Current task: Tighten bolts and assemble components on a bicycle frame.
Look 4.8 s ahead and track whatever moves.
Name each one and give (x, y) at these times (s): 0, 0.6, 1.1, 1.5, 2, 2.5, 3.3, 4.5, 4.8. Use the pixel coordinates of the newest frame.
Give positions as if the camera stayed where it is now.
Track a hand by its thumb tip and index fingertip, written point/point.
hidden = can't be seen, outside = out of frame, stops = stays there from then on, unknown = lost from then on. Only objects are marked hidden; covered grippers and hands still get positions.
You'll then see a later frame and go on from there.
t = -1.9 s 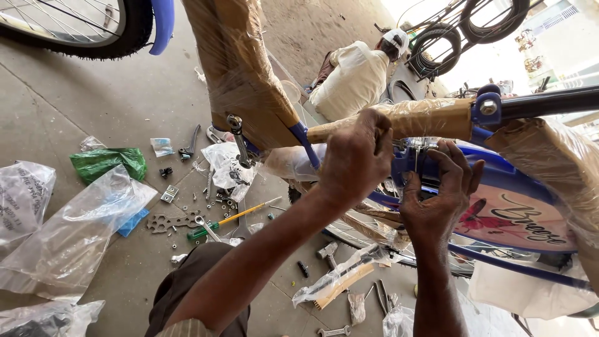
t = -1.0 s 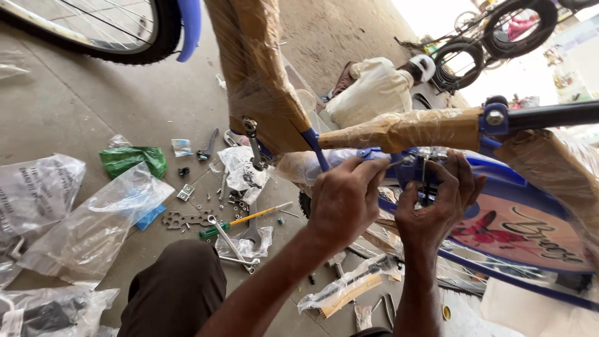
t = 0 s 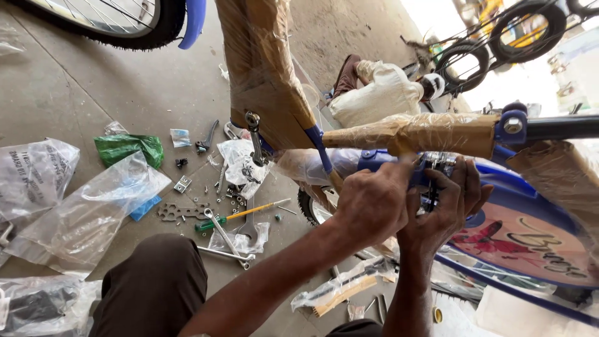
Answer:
small metal spanner: (418, 161) (413, 161) (409, 161) (405, 160) (411, 160) (416, 159) hidden (413, 160) (402, 159)
left hand: (405, 178)/(406, 162) (403, 159)/(408, 150) (403, 174)/(408, 158) (392, 165)/(392, 160) (396, 161)/(403, 146) (402, 184)/(408, 169) (397, 150)/(400, 146) (402, 170)/(399, 168) (393, 159)/(387, 154)

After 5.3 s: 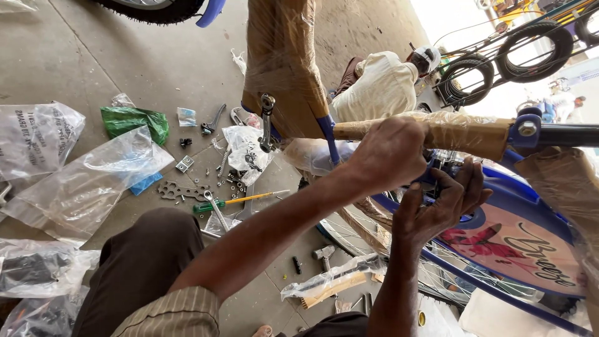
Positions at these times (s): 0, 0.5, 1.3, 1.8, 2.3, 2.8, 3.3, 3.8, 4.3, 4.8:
small metal spanner: hidden hidden hidden hidden (413, 156) (419, 158) (425, 160) (423, 163) hidden hidden
left hand: (410, 149)/(414, 148) (413, 175)/(414, 170) (415, 151)/(418, 148) (414, 147)/(416, 148) (405, 161)/(400, 152) (408, 143)/(415, 143) (408, 175)/(409, 165) (415, 172)/(408, 158) (412, 159)/(416, 148) (420, 145)/(430, 130)

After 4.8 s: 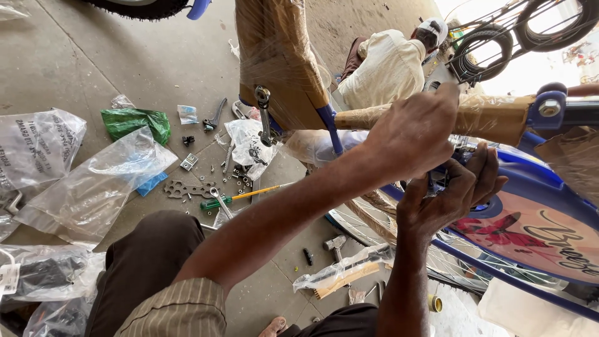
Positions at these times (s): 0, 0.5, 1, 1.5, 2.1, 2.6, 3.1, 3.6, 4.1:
left hand: (430, 133)/(440, 115) (429, 123)/(436, 105) (420, 149)/(419, 144) (415, 148)/(414, 140) (419, 142)/(422, 140) (421, 162)/(419, 151) (415, 145)/(420, 139) (433, 116)/(437, 102) (422, 158)/(427, 149)

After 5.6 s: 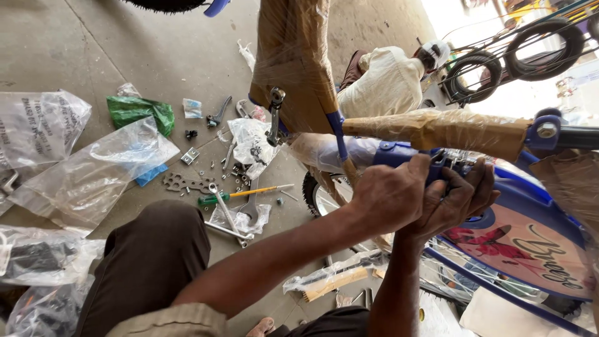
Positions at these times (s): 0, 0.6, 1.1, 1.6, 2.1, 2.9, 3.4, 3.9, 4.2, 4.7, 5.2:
left hand: (424, 177)/(419, 168) (417, 158)/(424, 149) (436, 140)/(441, 134) (435, 170)/(424, 166) (425, 158)/(426, 154) (432, 174)/(421, 157) (418, 153)/(421, 148) (427, 125)/(437, 113) (428, 140)/(439, 123) (428, 168)/(419, 161) (422, 150)/(425, 143)
right hand: (442, 185)/(444, 172) (437, 183)/(443, 173) (433, 178)/(442, 171) (440, 182)/(443, 171) (434, 184)/(442, 172) (440, 180)/(440, 169) (437, 180)/(441, 170) (434, 180)/(439, 170) (433, 179)/(441, 169) (435, 180)/(440, 172) (430, 179)/(440, 170)

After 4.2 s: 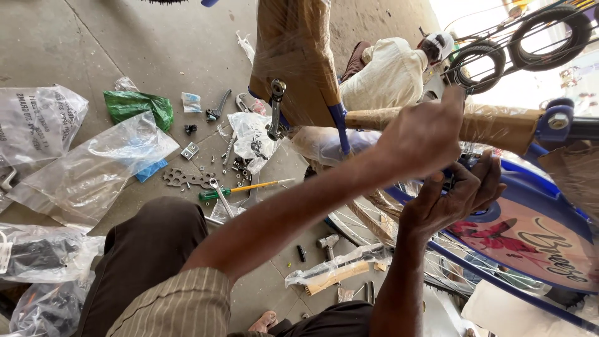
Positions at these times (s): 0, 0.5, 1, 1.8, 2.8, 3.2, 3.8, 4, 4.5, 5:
left hand: (437, 132)/(449, 115) (436, 161)/(428, 154) (430, 144)/(433, 136) (446, 117)/(444, 107) (443, 131)/(435, 130) (433, 155)/(423, 155) (424, 142)/(425, 139) (424, 151)/(432, 139) (425, 149)/(429, 142) (433, 142)/(438, 134)
right hand: (442, 173)/(449, 163) (444, 174)/(448, 165) (438, 173)/(449, 164) (434, 169)/(446, 163) (435, 171)/(448, 164) (453, 181)/(447, 165) (448, 183)/(448, 165) (445, 182)/(447, 165) (439, 179)/(446, 165) (436, 175)/(446, 165)

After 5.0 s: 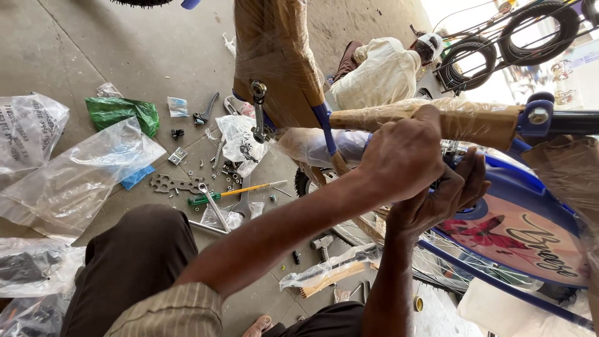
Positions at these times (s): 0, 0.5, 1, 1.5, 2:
left hand: (422, 140)/(428, 131) (422, 152)/(417, 146) (422, 144)/(415, 145) (425, 126)/(432, 102) (424, 155)/(412, 137)

